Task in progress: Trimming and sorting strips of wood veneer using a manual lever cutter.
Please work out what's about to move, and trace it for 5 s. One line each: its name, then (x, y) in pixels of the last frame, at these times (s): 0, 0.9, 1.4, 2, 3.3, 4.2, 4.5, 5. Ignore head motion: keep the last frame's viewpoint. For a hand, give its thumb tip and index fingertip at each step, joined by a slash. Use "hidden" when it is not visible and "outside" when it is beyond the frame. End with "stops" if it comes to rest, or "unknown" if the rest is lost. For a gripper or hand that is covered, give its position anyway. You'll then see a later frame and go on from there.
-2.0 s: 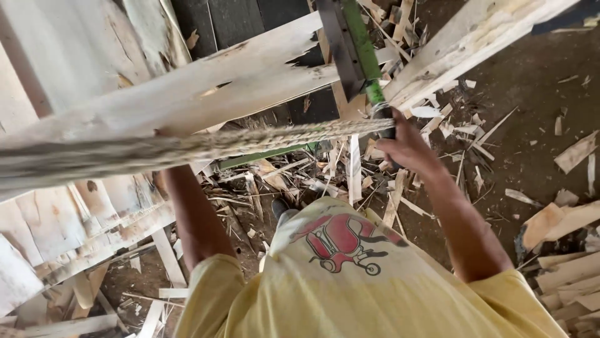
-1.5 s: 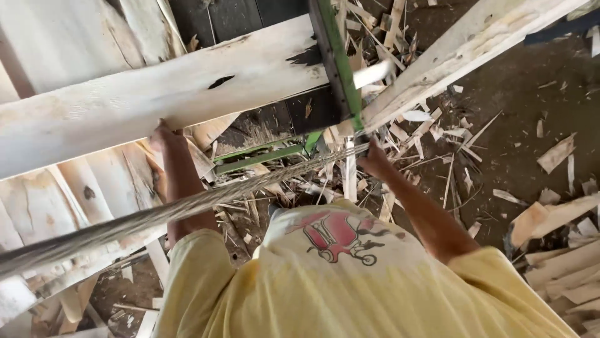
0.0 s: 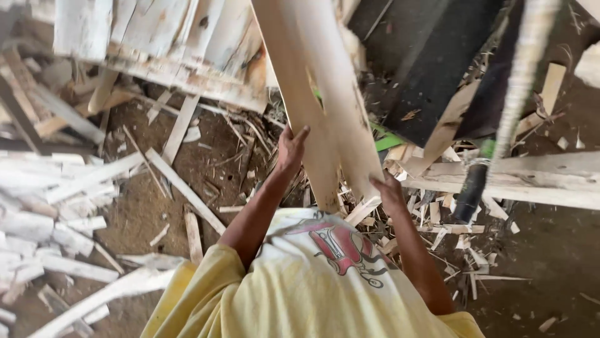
long pale veneer strip with split end: (314, 89) (170, 102) outside hidden hidden hidden hidden hidden
left hand: (310, 130)/(307, 123) (169, 166)/(156, 150) (3, 309)/(16, 277) (179, 179)/(186, 178) outside outside outside outside/(403, 329)
right hand: (371, 178)/(375, 170) (245, 163)/(243, 149) outside (226, 183)/(230, 172) (187, 150)/(193, 134) (234, 161)/(242, 147) (255, 172)/(261, 162) (309, 183)/(307, 185)

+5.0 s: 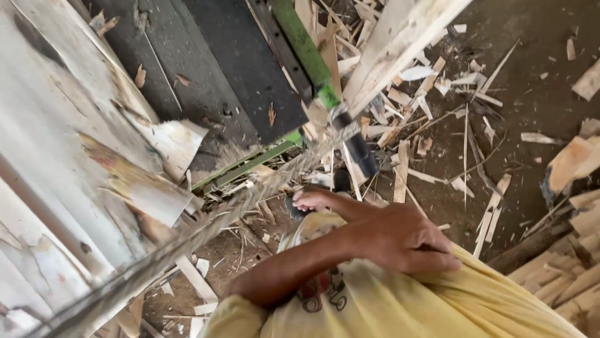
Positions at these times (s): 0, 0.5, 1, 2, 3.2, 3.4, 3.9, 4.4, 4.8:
green cutter lever with blade and black handle: (305, 52) (305, 52) (305, 52) (305, 52) (340, 32) (340, 34) (337, 40) (335, 50) (338, 63)
veneer strip with orange stains: hidden outside outside outside (186, 68) (192, 69) (214, 41) (237, 37) (237, 44)
left hand: (450, 265)/(439, 262) (422, 123)/(425, 115) (421, 161)/(425, 154) (239, 53)/(221, 21) (267, 141)/(230, 135) (257, 140)/(223, 133) (267, 115)/(259, 105) (273, 102)/(264, 92) (269, 97)/(260, 85)
right hand: (297, 203)/(298, 205) (328, 127)/(330, 130) (328, 74)/(328, 74) (333, 31)/(334, 25) (375, 112)/(365, 92) (362, 143)/(360, 92) (363, 150)/(358, 91) (363, 152)/(367, 99) (361, 145)/(362, 108)

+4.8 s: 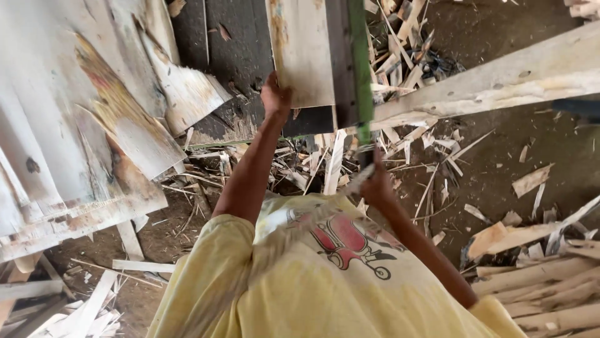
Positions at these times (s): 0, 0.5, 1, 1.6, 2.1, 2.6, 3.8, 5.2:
green cutter lever with blade and black handle: (357, 75) (345, 70) (350, 71) (357, 68) (364, 66) (365, 70) (363, 84) (342, 81)
veneer strip with orange stains: (302, 49) (297, 42) (292, 43) (257, 56) (228, 55) (218, 82) (201, 65) (136, 179)
left hand: (287, 86)/(282, 71) (288, 83)/(288, 71) (303, 101)/(300, 97) (237, 128)/(236, 121) (211, 132)/(202, 131) (112, 131)/(108, 128) (81, 89)/(88, 95) (169, 240)/(164, 227)
right hand: (360, 168)/(373, 136) (354, 174)/(363, 144) (354, 174)/(366, 145) (360, 174)/(370, 144) (366, 182)/(376, 146) (364, 178)/(373, 150) (359, 181)/(372, 164) (230, 221)/(221, 206)

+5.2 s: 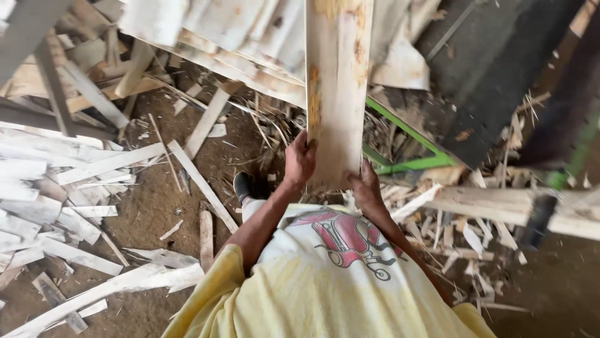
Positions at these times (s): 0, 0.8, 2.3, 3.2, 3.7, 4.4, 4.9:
veneer strip with orange stains: (337, 84) outside hidden hidden hidden hidden hidden
left hand: (316, 141)/(319, 131) outside outside outside outside outside outside
right hand: (346, 173)/(348, 157) (211, 106)/(211, 97) (160, 8)/outside (207, 50)/(227, 17) (193, 47)/(204, 25) (204, 61)/(210, 39) (216, 79)/(222, 68)

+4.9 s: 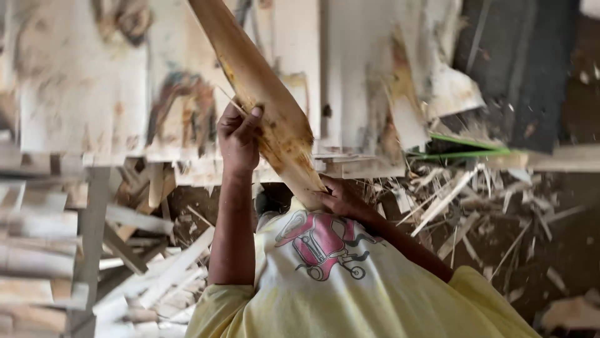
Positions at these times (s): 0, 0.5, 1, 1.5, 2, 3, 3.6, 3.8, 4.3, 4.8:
tapered veneer strip with brown knot: (262, 99) (372, 166) (373, 206) (377, 227) (386, 228) (368, 261) outside hidden hidden hidden
left hand: (263, 106)/(261, 97) (377, 153)/(375, 128) (383, 193)/(393, 175) (386, 227)/(393, 210) (354, 244)/(356, 239) (296, 249)/(303, 237) outside outside (305, 221)/(303, 213) (296, 186)/(299, 180)
right hand: (316, 194)/(313, 178) (338, 209)/(344, 195) (409, 254)/(383, 225) (400, 230)/(378, 208) (388, 253)/(385, 245) (370, 273)/(365, 273) outside outside (398, 302)/(405, 295) (399, 151)/(397, 150)

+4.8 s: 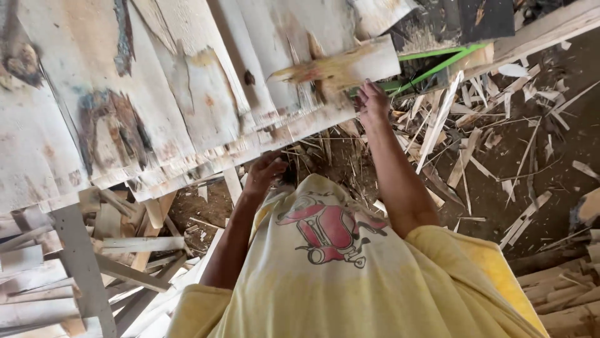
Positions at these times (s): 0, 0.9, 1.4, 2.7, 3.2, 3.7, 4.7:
small jagged yellow-brown veneer scrap: (342, 68) (357, 51) (358, 67) hidden hidden hidden hidden
wide veneer sheets with dark bark streaks: (136, 84) (136, 84) (136, 84) (138, 79) (161, 65) (149, 45) (159, 55)
left hand: (281, 160)/(282, 152) (330, 64)/(311, 41) (331, 59)/(320, 43) (264, 79)/(267, 84) (213, 152)/(190, 168) (185, 164)/(187, 159) (127, 196)/(122, 199)
right hand: (369, 79)/(367, 80) (408, 68)/(414, 62) (398, 59)/(400, 60) (245, 51)/(248, 53) (250, 70)/(254, 67) (228, 29)/(222, 16) (264, 50)/(269, 40)

